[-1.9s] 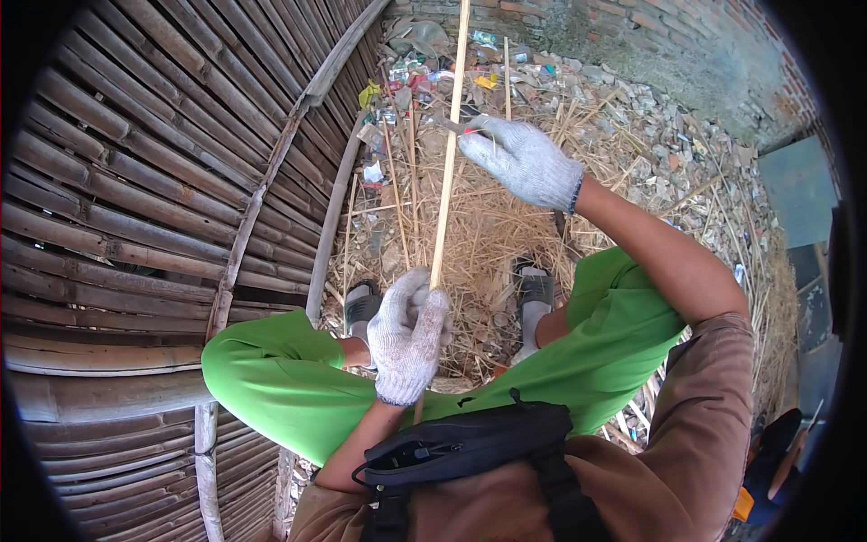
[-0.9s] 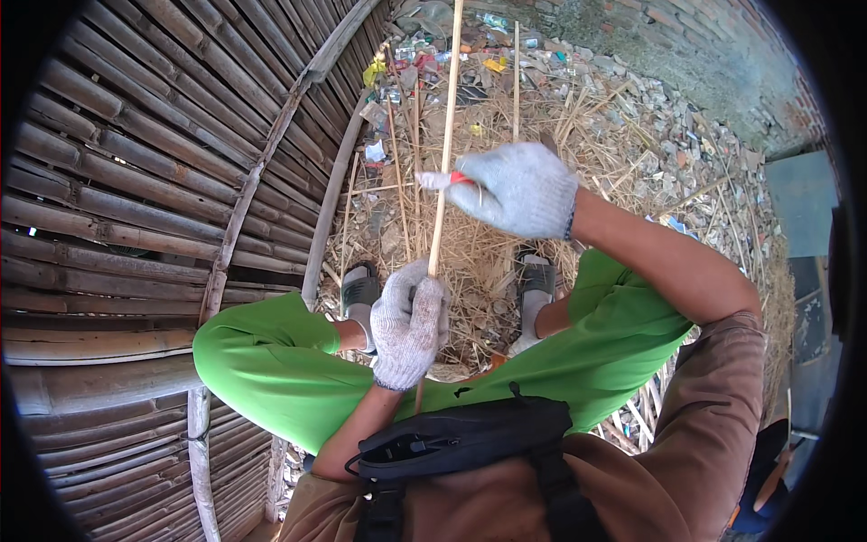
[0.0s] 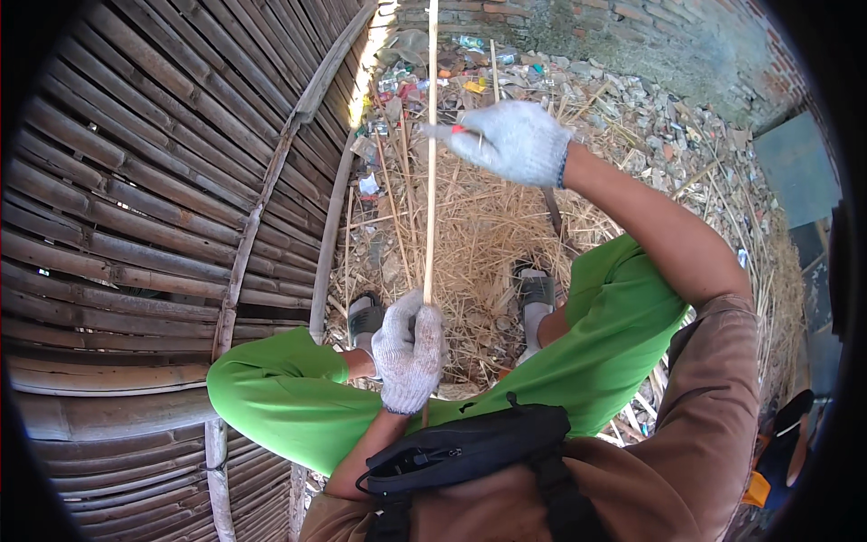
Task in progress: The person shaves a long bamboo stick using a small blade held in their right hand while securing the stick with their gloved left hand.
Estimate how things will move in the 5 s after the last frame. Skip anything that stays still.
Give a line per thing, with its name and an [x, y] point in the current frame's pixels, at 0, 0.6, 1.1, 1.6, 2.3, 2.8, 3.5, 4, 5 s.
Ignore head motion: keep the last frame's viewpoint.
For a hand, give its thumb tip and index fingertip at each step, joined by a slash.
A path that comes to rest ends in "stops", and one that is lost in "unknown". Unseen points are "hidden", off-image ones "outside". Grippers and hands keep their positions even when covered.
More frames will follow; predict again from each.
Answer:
long pale bamboo stick: [431, 214] [437, 213] [461, 212] [454, 221] [416, 228] [427, 231] [423, 234] [416, 236] [415, 229]
small red-handled knife: [457, 130] [460, 122] [499, 20] [489, 54] [430, 259] [440, 177] [437, 203] [437, 154] [431, 240]
left hand: [431, 313]/[424, 294] [435, 312]/[427, 291] [452, 321]/[439, 299] [446, 301]/[448, 300] [417, 291]/[418, 279] [427, 304]/[427, 289] [426, 303]/[428, 292] [419, 304]/[419, 290] [420, 301]/[425, 291]
right hand: [448, 139]/[477, 141] [453, 135]/[479, 130] [486, 25]/[504, 33] [481, 58]/[494, 68] [433, 265]/[458, 251] [437, 200]/[465, 192] [437, 220]/[464, 212] [431, 178]/[461, 171] [432, 257]/[457, 242]

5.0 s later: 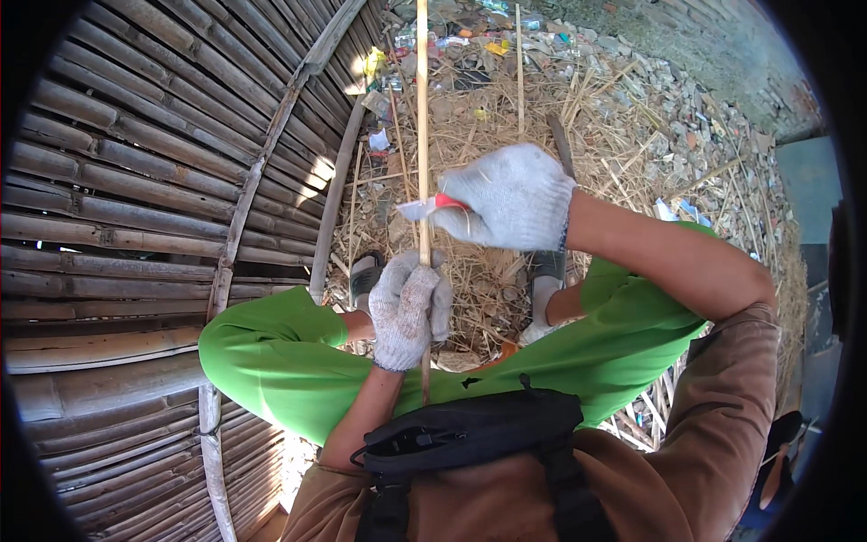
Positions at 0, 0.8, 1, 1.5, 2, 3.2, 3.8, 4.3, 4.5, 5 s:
long pale bamboo stick: [424, 190] [410, 205] [413, 206] [421, 186] [416, 169] [438, 162] [421, 170] [418, 164] [420, 175] [424, 182]
small red-handled knife: [442, 202] [447, 133] [433, 254] [450, 79] [436, 189] [465, 9] [446, 85] [444, 174] [435, 211] [446, 131]
left hand: [425, 269]/[432, 257] [411, 283]/[427, 262] [413, 277]/[425, 258] [419, 283]/[435, 267] [420, 278]/[437, 270] [437, 285]/[449, 281] [429, 268]/[436, 266] [428, 270]/[433, 267] [428, 270]/[432, 266] [431, 280]/[432, 270]
right hand: [441, 221]/[469, 207] [441, 163]/[477, 155] [442, 252]/[464, 235] [438, 106]/[470, 98] [436, 215]/[463, 193] [449, 21]/[482, 27] [438, 93]/[472, 100] [440, 196]/[474, 186] [437, 224]/[465, 209] [438, 157]/[473, 148]

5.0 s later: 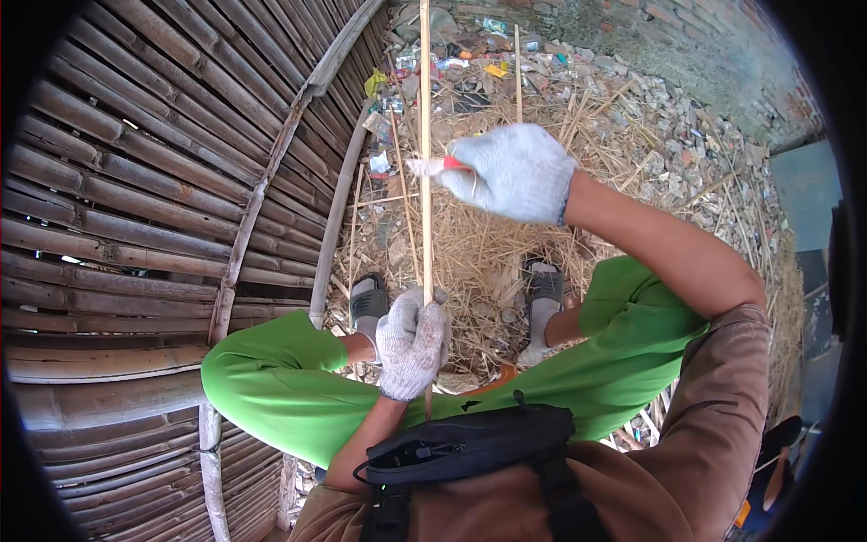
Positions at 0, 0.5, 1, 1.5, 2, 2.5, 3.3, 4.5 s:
long pale bamboo stick: [427, 211] [427, 201] [416, 213] [444, 198] [443, 190] [432, 198] [435, 207] [474, 206]
small red-handled knife: [450, 163] [442, 209] [437, 260] [472, 78] [509, 5] [477, 61] [447, 152] [541, 54]
left hand: [434, 307]/[434, 297] [435, 307]/[437, 304] [428, 306]/[431, 302] [450, 316]/[446, 308] [445, 314]/[446, 308] [430, 294]/[435, 276] [429, 308]/[434, 287] [456, 317]/[449, 289]
right hand: [442, 190]/[475, 179] [440, 237]/[468, 221] [437, 269]/[461, 251] [462, 91]/[487, 89] [499, 4]/[519, 24] [479, 73]/[490, 68] [445, 167]/[473, 161] [502, 36]/[516, 62]

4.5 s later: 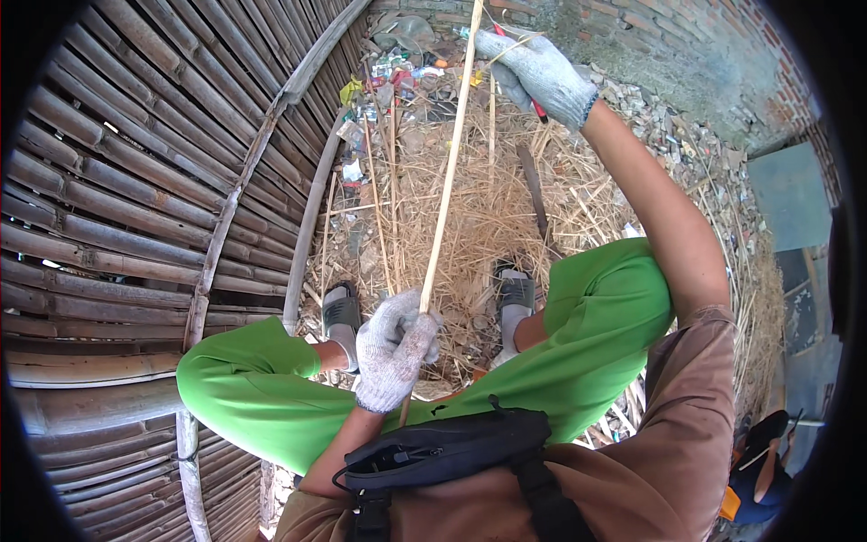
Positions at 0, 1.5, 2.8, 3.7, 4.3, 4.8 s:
long pale bamboo stick: [443, 213] [410, 225] [426, 221] [383, 234] [387, 218] [399, 199]
small red-handled knife: [515, 62] [443, 92] [463, 56] [399, 207] [489, 65] [459, 62]
left hand: [425, 322]/[418, 295] [409, 306]/[401, 285] [411, 310]/[415, 303] [378, 297]/[386, 285] [382, 303]/[398, 290] [372, 253]/[409, 257]
right hand: [476, 44]/[490, 70] [436, 99]/[461, 93] [452, 67]/[482, 70] [390, 220]/[437, 199] [470, 81]/[491, 80] [411, 54]/[421, 78]

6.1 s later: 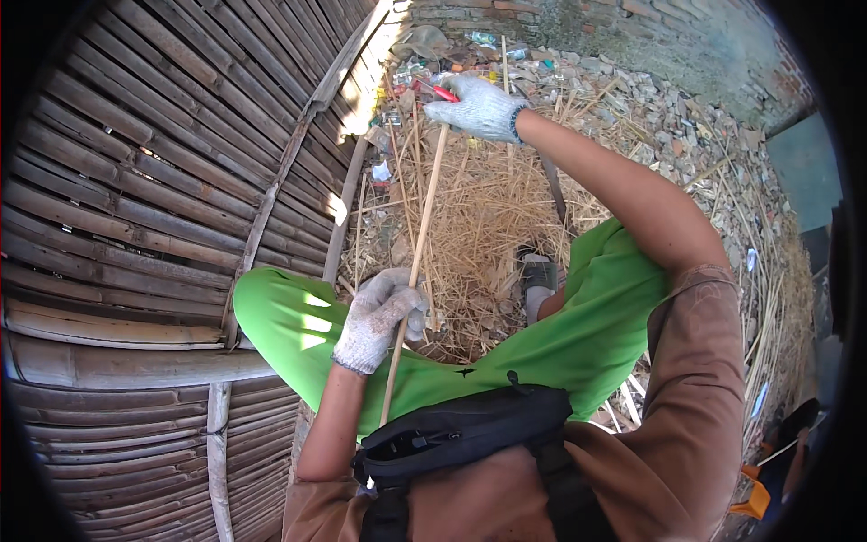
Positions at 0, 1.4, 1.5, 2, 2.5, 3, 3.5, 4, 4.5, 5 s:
long pale bamboo stick: [419, 252] [425, 282] stops
small red-handled knife: [442, 92] [452, 204] [447, 221] [494, 128] [442, 215] [443, 208] [474, 139] [451, 186] [445, 196] [484, 127]
left hand: [410, 291]/[415, 281] [432, 272]/[434, 268] [430, 272]/[433, 267] [428, 282]/[427, 270] [420, 270]/[425, 265] [424, 270]/[436, 267] [429, 273]/[438, 276] [425, 272]/[438, 280] stops
right hand: [422, 112]/[439, 97] [444, 214]/[475, 208] [442, 227]/[473, 221] [479, 142]/[510, 148] [437, 222]/[465, 216] [435, 221]/[463, 216] [462, 149]/[481, 152] [442, 208]/[470, 199] [436, 208]/[462, 203] [474, 132]/[501, 141]

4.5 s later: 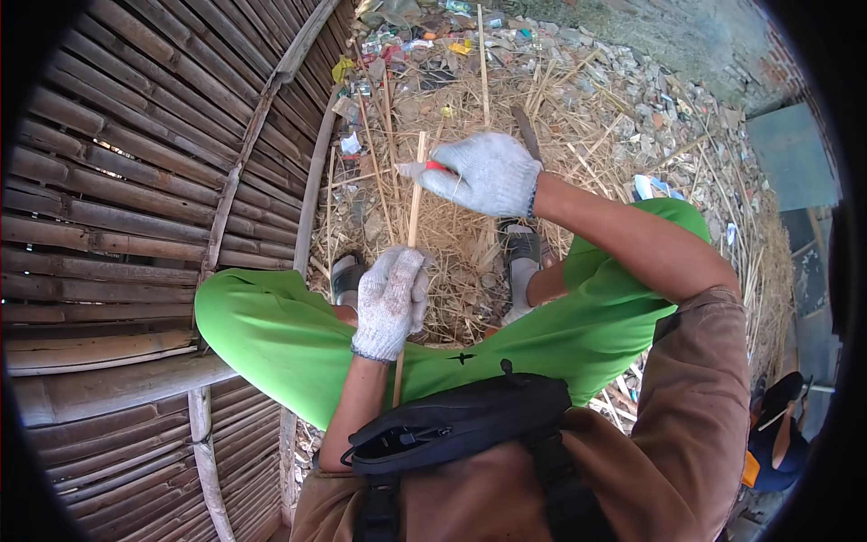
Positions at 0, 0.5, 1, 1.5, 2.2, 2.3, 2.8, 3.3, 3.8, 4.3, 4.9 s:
small red-handled knife: [432, 165] [476, 90] [465, 99] [440, 169] [434, 180] [442, 148] [433, 181] [493, 68] [425, 184] [452, 133] [448, 140]
left hand: [413, 252]/[428, 262] [409, 254]/[425, 263] [414, 259]/[427, 266] [414, 255]/[426, 265] [412, 257]/[422, 255] [411, 260]/[420, 258] [410, 258]/[422, 264] [409, 263]/[428, 271] [400, 259]/[424, 264] [398, 261]/[418, 267] [417, 257]/[426, 263]
right hand: [424, 179]/[451, 174] [468, 95]/[493, 107] [447, 108]/[480, 118] [428, 185]/[461, 178] [426, 195]/[451, 186] [434, 160]/[463, 157] [427, 196]/[453, 189] [481, 76]/[499, 79] [420, 206]/[445, 190] [445, 144]/[467, 141] [423, 161]/[447, 172]

